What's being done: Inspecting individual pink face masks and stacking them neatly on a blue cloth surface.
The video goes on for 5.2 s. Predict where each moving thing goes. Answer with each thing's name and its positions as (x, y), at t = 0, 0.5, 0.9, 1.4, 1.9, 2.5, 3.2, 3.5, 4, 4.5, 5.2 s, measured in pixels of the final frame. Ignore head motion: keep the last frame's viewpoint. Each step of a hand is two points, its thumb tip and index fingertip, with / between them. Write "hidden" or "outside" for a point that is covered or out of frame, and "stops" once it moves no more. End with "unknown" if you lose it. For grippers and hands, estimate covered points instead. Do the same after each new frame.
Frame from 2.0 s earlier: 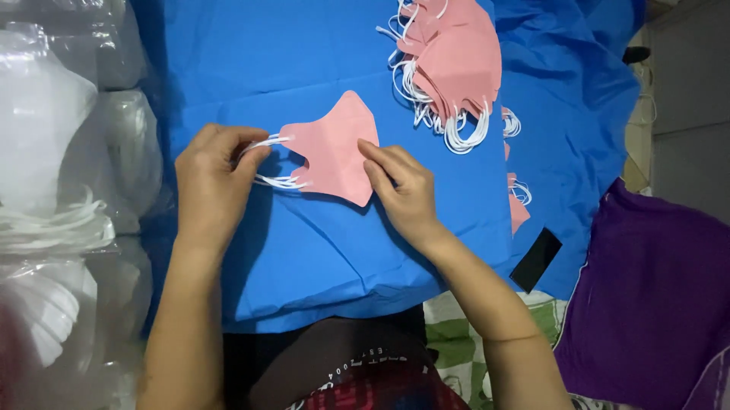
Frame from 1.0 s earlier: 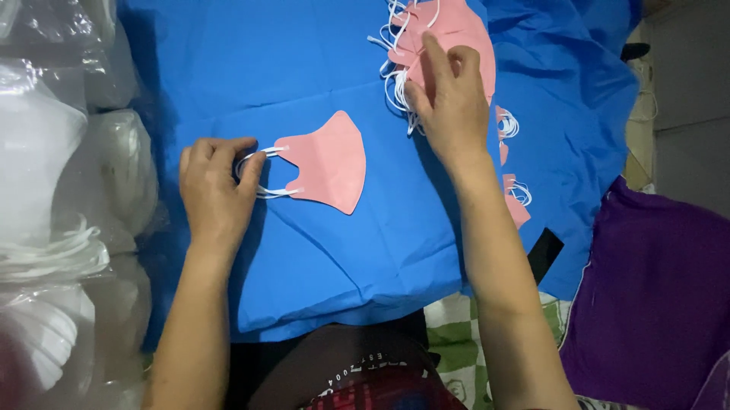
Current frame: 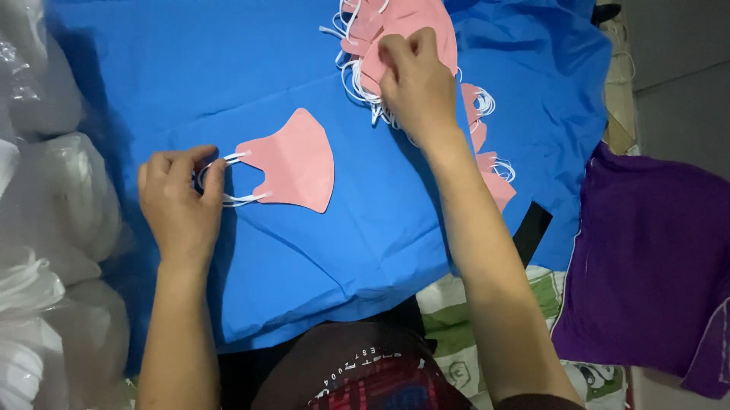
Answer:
pink face mask: (420, 32) (406, 57) (305, 166) (292, 160) (290, 160) (296, 173) (296, 173) (296, 173) (296, 173) (296, 173) hidden
pink face mask: hidden hidden (409, 55) (409, 55) (409, 55) (409, 55) (409, 55) (409, 55) (386, 68) (356, 114) (289, 160)
left hand: (219, 165)/(211, 151) (218, 165)/(205, 149) (258, 229)/(260, 159) (233, 171)/(226, 158) (238, 170)/(230, 152) (249, 176)/(236, 166) (242, 174)/(230, 160) (241, 173)/(229, 161) (241, 176)/(229, 163) (235, 182)/(222, 148) (234, 166)/(234, 151)
right hand: (392, 68)/(385, 48) (435, 77)/(430, 39) (359, 201)/(354, 178) (333, 182)/(318, 160) (327, 182)/(319, 161) (333, 187)/(319, 167) (376, 76)/(383, 33) (378, 65)/(374, 42) (396, 67)/(392, 49) (416, 141)/(411, 99) (329, 188)/(319, 167)

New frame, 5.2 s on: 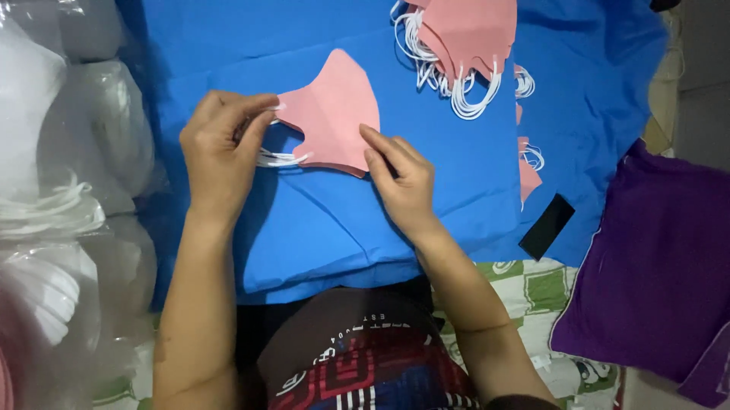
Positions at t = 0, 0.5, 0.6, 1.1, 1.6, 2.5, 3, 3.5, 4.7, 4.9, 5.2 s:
pink face mask: (473, 25) (473, 25) (473, 25) (473, 25) (462, 26) (343, 107) (333, 119) (329, 122) (329, 122) hidden hidden
pink face mask: hidden hidden hidden hidden hidden (472, 27) (472, 27) (472, 27) (507, 49) (365, 98) (347, 107)
left hand: (273, 112)/(277, 96) (276, 123)/(271, 98) (275, 125)/(273, 100) (278, 123)/(271, 95) (283, 128)/(273, 98) (304, 171)/(299, 118) (273, 115)/(267, 97) (261, 130)/(262, 108) (285, 141)/(253, 76) (280, 187)/(262, 73) (283, 142)/(269, 103)
right hand: (366, 152)/(361, 128) (357, 160)/(354, 137) (367, 156)/(366, 130) (423, 38)/outside (445, 36)/outside (376, 148)/(398, 113) (363, 146)/(359, 119) (357, 149)/(358, 126) (517, 80)/(567, 36) (407, 142)/(417, 101) (388, 145)/(386, 118)

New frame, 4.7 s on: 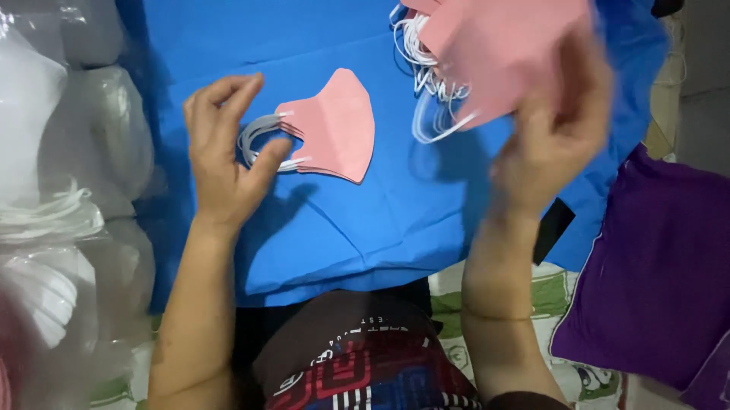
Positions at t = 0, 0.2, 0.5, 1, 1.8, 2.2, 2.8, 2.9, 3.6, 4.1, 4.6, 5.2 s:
pink face mask: (508, 55) (369, 102) (353, 111) (334, 128) (336, 130) (336, 130) hidden hidden hidden hidden hidden hidden
pink face mask: hidden (473, 37) (473, 37) (473, 37) (473, 37) (486, 31) (345, 110) (354, 103) (335, 127) stops
pink face mask: hidden hidden hidden hidden hidden hidden (483, 26) (483, 26) (483, 26) (483, 26) (480, 24) (476, 39)
left hand: (292, 142)/(262, 80) (287, 186)/(271, 77) (290, 144)/(277, 107) (269, 121)/(269, 110) (280, 127)/(271, 109) (281, 128)/(269, 108) (313, 167)/(295, 100) (305, 154)/(289, 99) (272, 132)/(275, 118) (274, 133)/(269, 104) (280, 132)/(272, 104) (286, 132)/(265, 95)
right hand: (518, 85)/(565, 43) (410, 145)/(420, 105) (391, 148)/(390, 121) (362, 154)/(357, 133) (430, 60)/(452, 16) (497, 73)/(504, 10) (387, 155)/(390, 130) (390, 152)/(391, 126) (349, 174)/(354, 151) (491, 62)/(501, 40) (482, 52)/(510, 26) (480, 75)/(493, 55)

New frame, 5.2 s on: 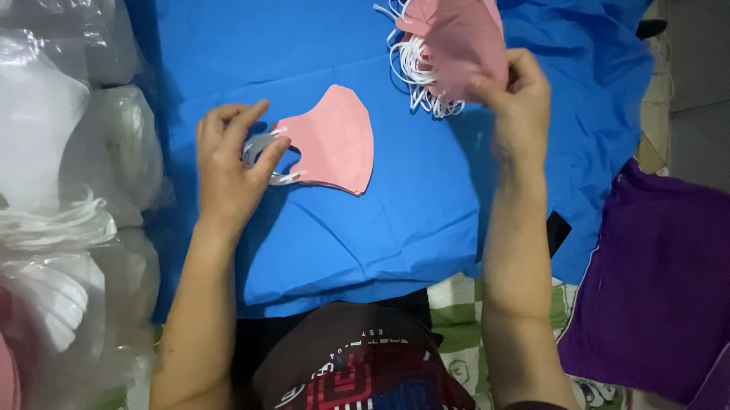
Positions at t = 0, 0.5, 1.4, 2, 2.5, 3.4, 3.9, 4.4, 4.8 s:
pink face mask: (468, 51) (322, 142) (328, 137) stops
left hand: (288, 142)/(267, 107) (307, 177)/(298, 155) (266, 136)/(263, 117) (278, 141)/(264, 120) (278, 135)/(264, 120) (280, 140)/(265, 122) stops
right hand: (473, 85)/(485, 66) (366, 167)/(371, 145) (361, 134)/(385, 171) (442, 77)/(446, 79) (473, 24)/(502, 6) (503, 19)/(507, 6) (468, 42)/(471, 40) (725, 131)/(712, 133) (596, 124)/(613, 100)

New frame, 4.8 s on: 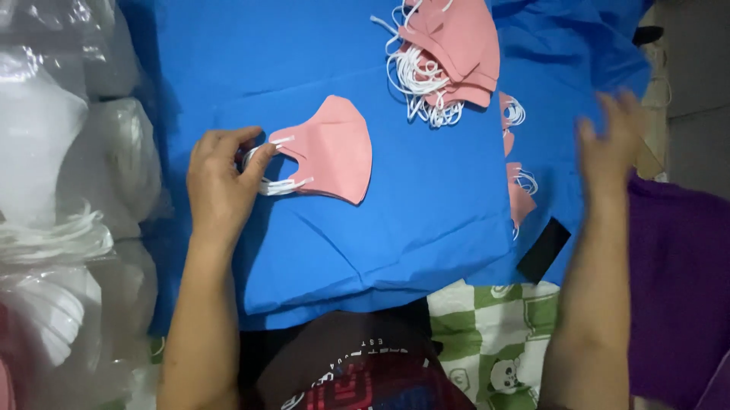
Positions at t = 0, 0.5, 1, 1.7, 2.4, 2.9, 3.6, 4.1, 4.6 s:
pink face mask: (459, 36) (459, 36) (458, 32) (449, 68) (375, 152) (325, 149) (323, 144) (332, 137) (332, 137)
left hand: (271, 151)/(257, 134) (272, 152)/(255, 135) (269, 152)/(254, 135) (345, 172)/(319, 108) (320, 174)/(317, 168) (266, 146)/(258, 141) (261, 159)/(255, 140) (262, 155)/(254, 128) (321, 171)/(306, 121)
right hand: (586, 126)/(601, 102) (475, 69)/(475, 47) (473, 72)/(466, 51) (485, 31)/(487, 57) (422, 125)/(440, 80) (357, 128)/(351, 104) (347, 134)/(342, 115) (321, 201)/(303, 161) (467, 127)/(483, 103)

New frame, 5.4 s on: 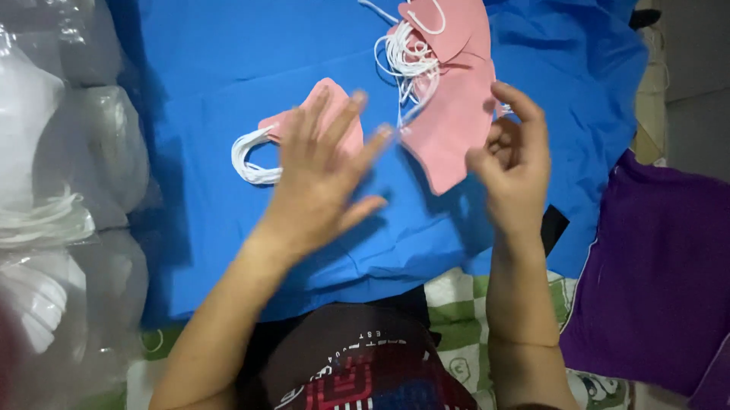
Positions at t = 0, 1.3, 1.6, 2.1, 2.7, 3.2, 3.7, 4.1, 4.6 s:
pink face mask: (447, 131) (320, 130) stops
pink face mask: (449, 25) (449, 25) (449, 25) (449, 25) (449, 25) (449, 13) (458, 6) (478, 10) (368, 144)
left hand: (383, 197)/(387, 140) (255, 151)/(251, 127) (252, 153)/(258, 134) (254, 151)/(258, 133) (268, 145)/(252, 120) (267, 145)/(252, 121) (267, 148)/(253, 123) (272, 145)/(252, 122) (325, 169)/(292, 85)
right hand: (471, 158)/(499, 91) (349, 125)/(353, 85) (345, 127)/(346, 96) (324, 170)/(317, 121) (451, 55)/(467, 21) (454, 50)/(479, 8) (457, 48)/(483, 2) (472, 46)/(472, 42) (418, 140)/(407, 120)

